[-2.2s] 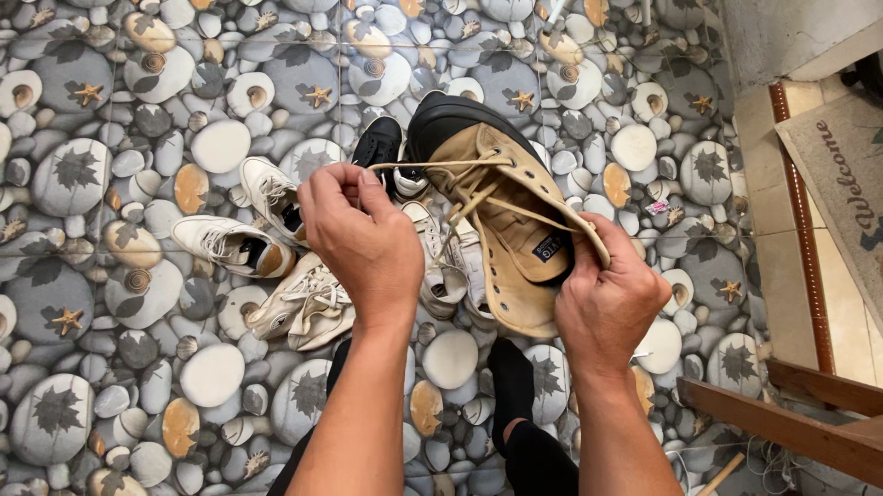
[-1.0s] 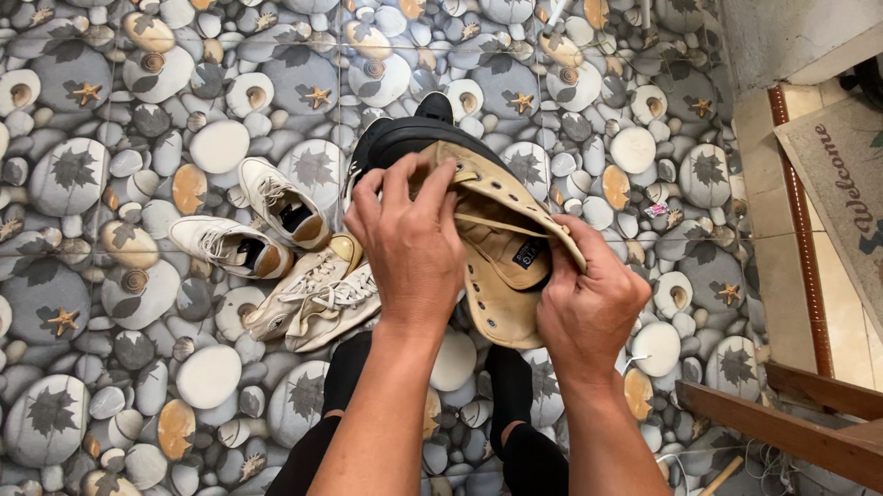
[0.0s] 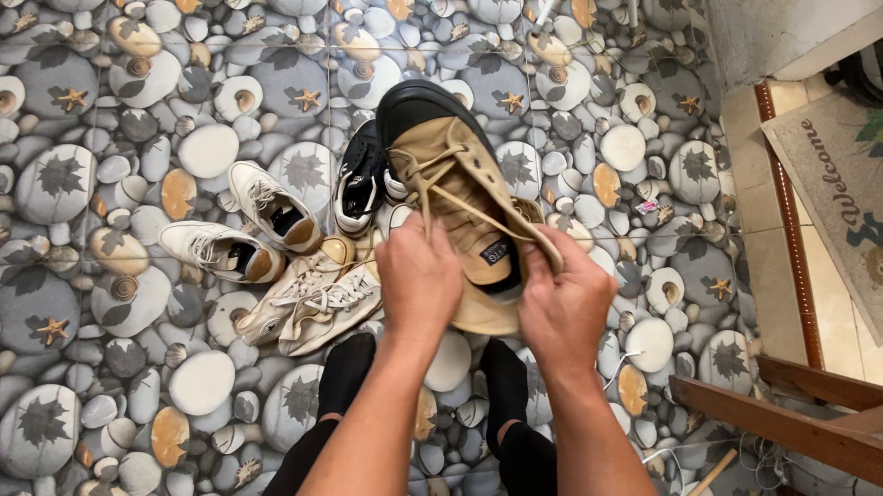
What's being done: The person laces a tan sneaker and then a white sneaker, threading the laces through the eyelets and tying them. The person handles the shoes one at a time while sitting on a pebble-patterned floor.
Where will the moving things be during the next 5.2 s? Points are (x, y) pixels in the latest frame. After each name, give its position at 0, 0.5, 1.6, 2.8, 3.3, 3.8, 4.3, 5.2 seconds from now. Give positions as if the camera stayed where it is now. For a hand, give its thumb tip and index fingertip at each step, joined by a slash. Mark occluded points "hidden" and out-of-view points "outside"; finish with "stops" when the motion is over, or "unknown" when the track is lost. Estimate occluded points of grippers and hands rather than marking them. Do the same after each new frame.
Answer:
tan high-top sneaker with black toe cap: (458, 200) (540, 242) (529, 242) (508, 238) (516, 243) (521, 245) (523, 243) (537, 246)
tan shoelace: (441, 179) (529, 212) (516, 211) (520, 211) (528, 211) (521, 215) (526, 209) (546, 206)
left hand: (442, 220)/(439, 233) (505, 251)/(506, 265) (494, 244)/(499, 252) (472, 237)/(476, 224) (484, 241)/(489, 228) (489, 243)/(497, 230) (500, 247)/(507, 238) (502, 244)/(510, 233)
right hand: (528, 238)/(532, 225) (530, 230)/(540, 208) (536, 224)/(539, 224) (568, 219)/(591, 188) (607, 210)/(618, 199) (543, 219)/(545, 207) (523, 226)/(531, 208) (609, 207)/(607, 203)

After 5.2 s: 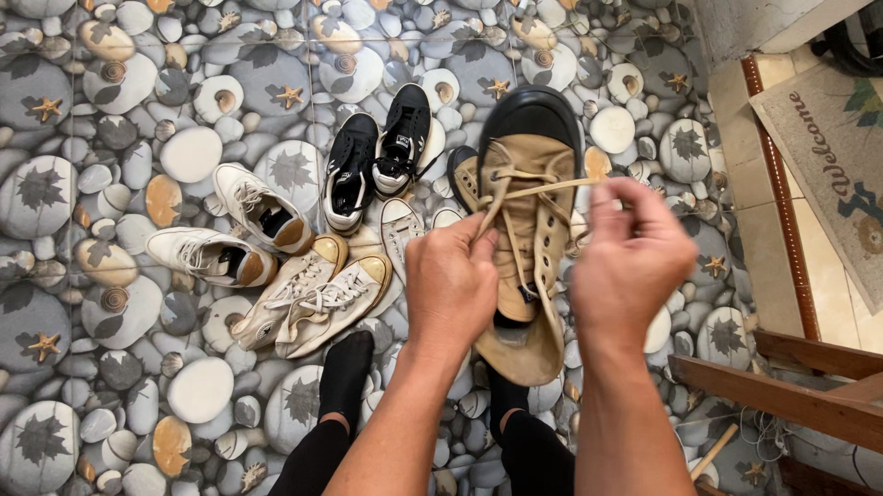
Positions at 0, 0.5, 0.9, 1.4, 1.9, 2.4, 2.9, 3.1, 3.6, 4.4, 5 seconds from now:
tan high-top sneaker with black toe cap: (524, 231) (449, 209) (479, 199) (490, 214) (470, 207) (438, 161) (434, 162) (429, 171) (443, 171) (469, 187) (496, 175)
tan shoelace: (531, 190) (585, 252) (475, 163) (481, 186) (471, 187) (424, 147) (405, 160) (399, 156) (412, 164) (479, 194) (434, 155)
left hand: (489, 231)/(497, 220) (417, 215)/(423, 209) (451, 214)/(453, 193) (453, 227)/(456, 210) (443, 219)/(451, 214) (440, 208)/(385, 169) (533, 215)/(522, 179) (527, 214)/(503, 160) (532, 207)/(527, 197) (443, 188)/(414, 155) (378, 194)/(387, 186)
right hand: (595, 188)/(593, 184) (717, 238)/(716, 234) (499, 229)/(534, 224) (539, 263)/(522, 227) (495, 261)/(502, 222) (542, 192)/(539, 182) (556, 195)/(549, 201) (559, 197)/(552, 204) (569, 194)/(562, 202) (555, 197)/(550, 190) (600, 200)/(592, 197)

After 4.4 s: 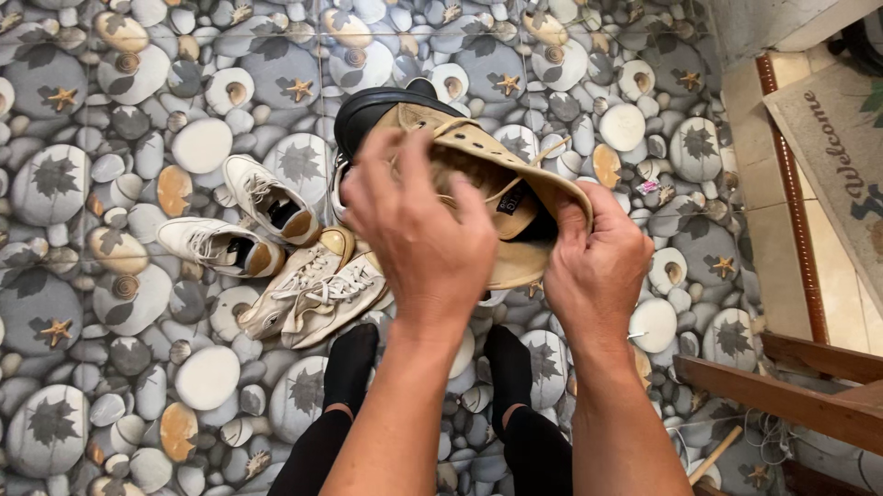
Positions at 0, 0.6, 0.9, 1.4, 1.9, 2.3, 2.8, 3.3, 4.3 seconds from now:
tan high-top sneaker with black toe cap: (480, 179) (507, 168) (515, 139) (463, 206) (510, 232) (492, 251) (496, 249) (501, 257) (490, 239)
tan shoelace: (490, 186) (446, 146) (476, 102) (444, 162) (507, 190) (558, 194) (505, 199) (534, 198) (527, 209)
left hand: (455, 178)/(427, 144) (389, 184)/(398, 176) (417, 164)/(374, 155) (432, 211)/(426, 224) (477, 233)/(471, 236) (451, 244)/(448, 248) (460, 243)/(458, 247) (464, 250)/(460, 256) (451, 235)/(448, 239)
right hand: (567, 191)/(562, 184) (613, 195)/(604, 193) (615, 193)/(602, 190) (526, 244)/(527, 222) (522, 211)/(535, 175) (670, 176)/(648, 183) (513, 214)/(522, 177) (547, 200)/(578, 156) (575, 202)/(603, 181)

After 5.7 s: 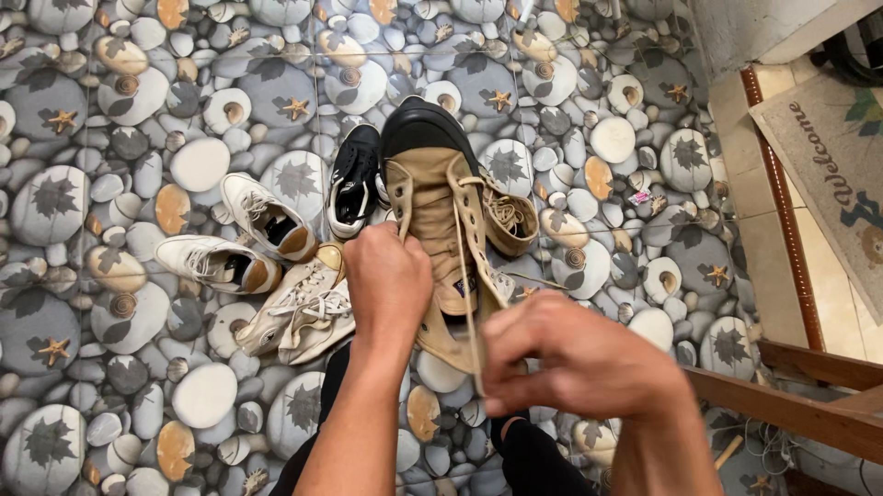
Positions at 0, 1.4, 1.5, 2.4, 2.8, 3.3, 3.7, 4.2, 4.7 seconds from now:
tan high-top sneaker with black toe cap: (441, 227) (424, 232) (441, 230) (468, 230) (486, 239) (497, 244) (469, 235) (473, 224) (494, 232)
tan shoelace: (466, 276) (603, 278) (458, 188) hidden hidden hidden hidden hidden hidden
left hand: (404, 237)/(406, 239) (387, 239)/(390, 244) (401, 239)/(402, 245) (442, 252)/(440, 256) (459, 266)/(462, 273) (471, 273)/(475, 277) (438, 254)/(442, 259) (441, 241)/(443, 226) (454, 246)/(459, 232)
right hand: (504, 412)/(516, 402) (762, 364)/(733, 360) (651, 245)/(640, 239) (474, 265)/(477, 255) (492, 278)/(496, 270) (483, 269)/(482, 256) (490, 262)/(483, 257) (677, 204)/(683, 199) (500, 288)/(516, 224)

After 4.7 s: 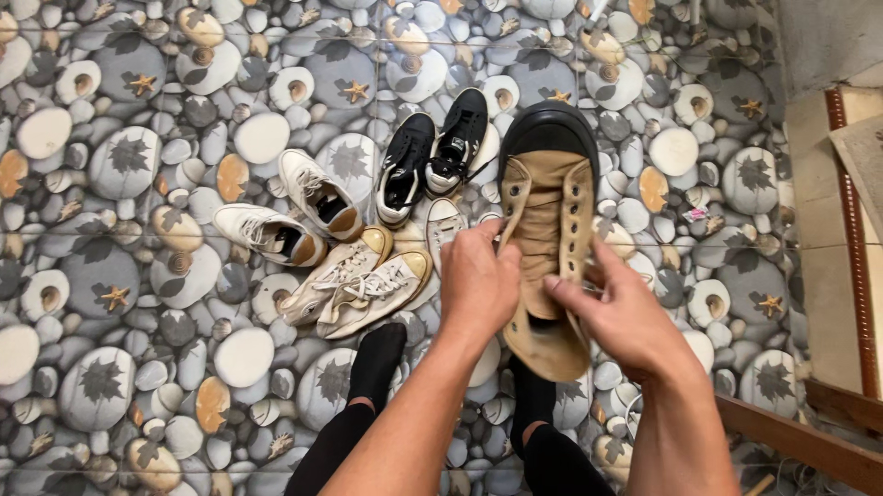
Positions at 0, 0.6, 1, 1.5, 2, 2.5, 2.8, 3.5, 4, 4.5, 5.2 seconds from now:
tan high-top sneaker with black toe cap: (549, 234) (500, 198) (511, 219) (475, 263) (496, 212) (515, 167) (519, 158) (556, 152) (547, 146) (526, 148) (517, 145)
tan shoelace: hidden (625, 266) (625, 266) (625, 266) (625, 266) (625, 266) (613, 260) (610, 273) (555, 143) (536, 170) (545, 121)
left hand: (509, 243)/(514, 229) (492, 280)/(501, 232) (480, 238)/(488, 223) (384, 182)/(369, 186) (485, 242)/(455, 234) (489, 185)/(484, 189) (500, 181)/(496, 190) (526, 166)/(522, 170) (525, 178)/(523, 183) (508, 179)/(509, 184) (492, 169)/(493, 165)
right hand: (548, 291)/(571, 229) (523, 263)/(521, 268) (543, 262)/(540, 258) (520, 296)/(513, 302) (545, 259)/(540, 257) (528, 286)/(548, 266) (570, 274)/(570, 271) (568, 306)/(570, 298) (550, 201)/(548, 188) (563, 203)/(540, 170) (607, 187)/(598, 184)

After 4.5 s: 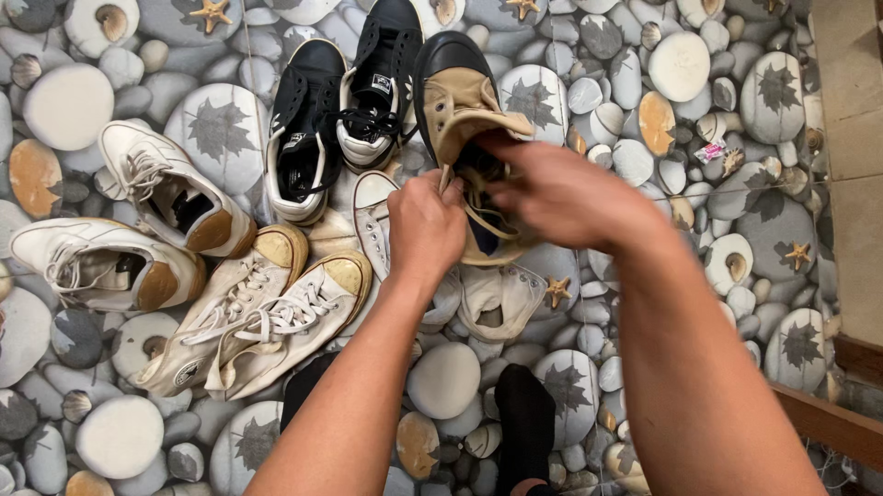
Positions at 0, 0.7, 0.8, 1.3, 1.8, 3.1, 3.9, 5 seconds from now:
tan high-top sneaker with black toe cap: (472, 138) (455, 143) (458, 146) (474, 153) (645, 78) (570, 185) (572, 198) (572, 198)
tan shoelace: (483, 204) (466, 199) (473, 204) (485, 199) (648, 63) hidden hidden (553, 234)
left hand: (454, 180)/(456, 183) (428, 179)/(429, 170) (435, 185)/(436, 180) (446, 180)/(449, 173) (580, 134)/(568, 116) (552, 229)/(567, 153) (443, 257)/(407, 176) (267, 214)/(264, 205)
right hand: (528, 200)/(495, 155) (586, 212)/(573, 203) (525, 196)/(519, 192) (532, 189)/(559, 164) (683, 84)/(661, 100) (563, 214)/(618, 154) (514, 285)/(554, 202) (457, 303)/(502, 228)

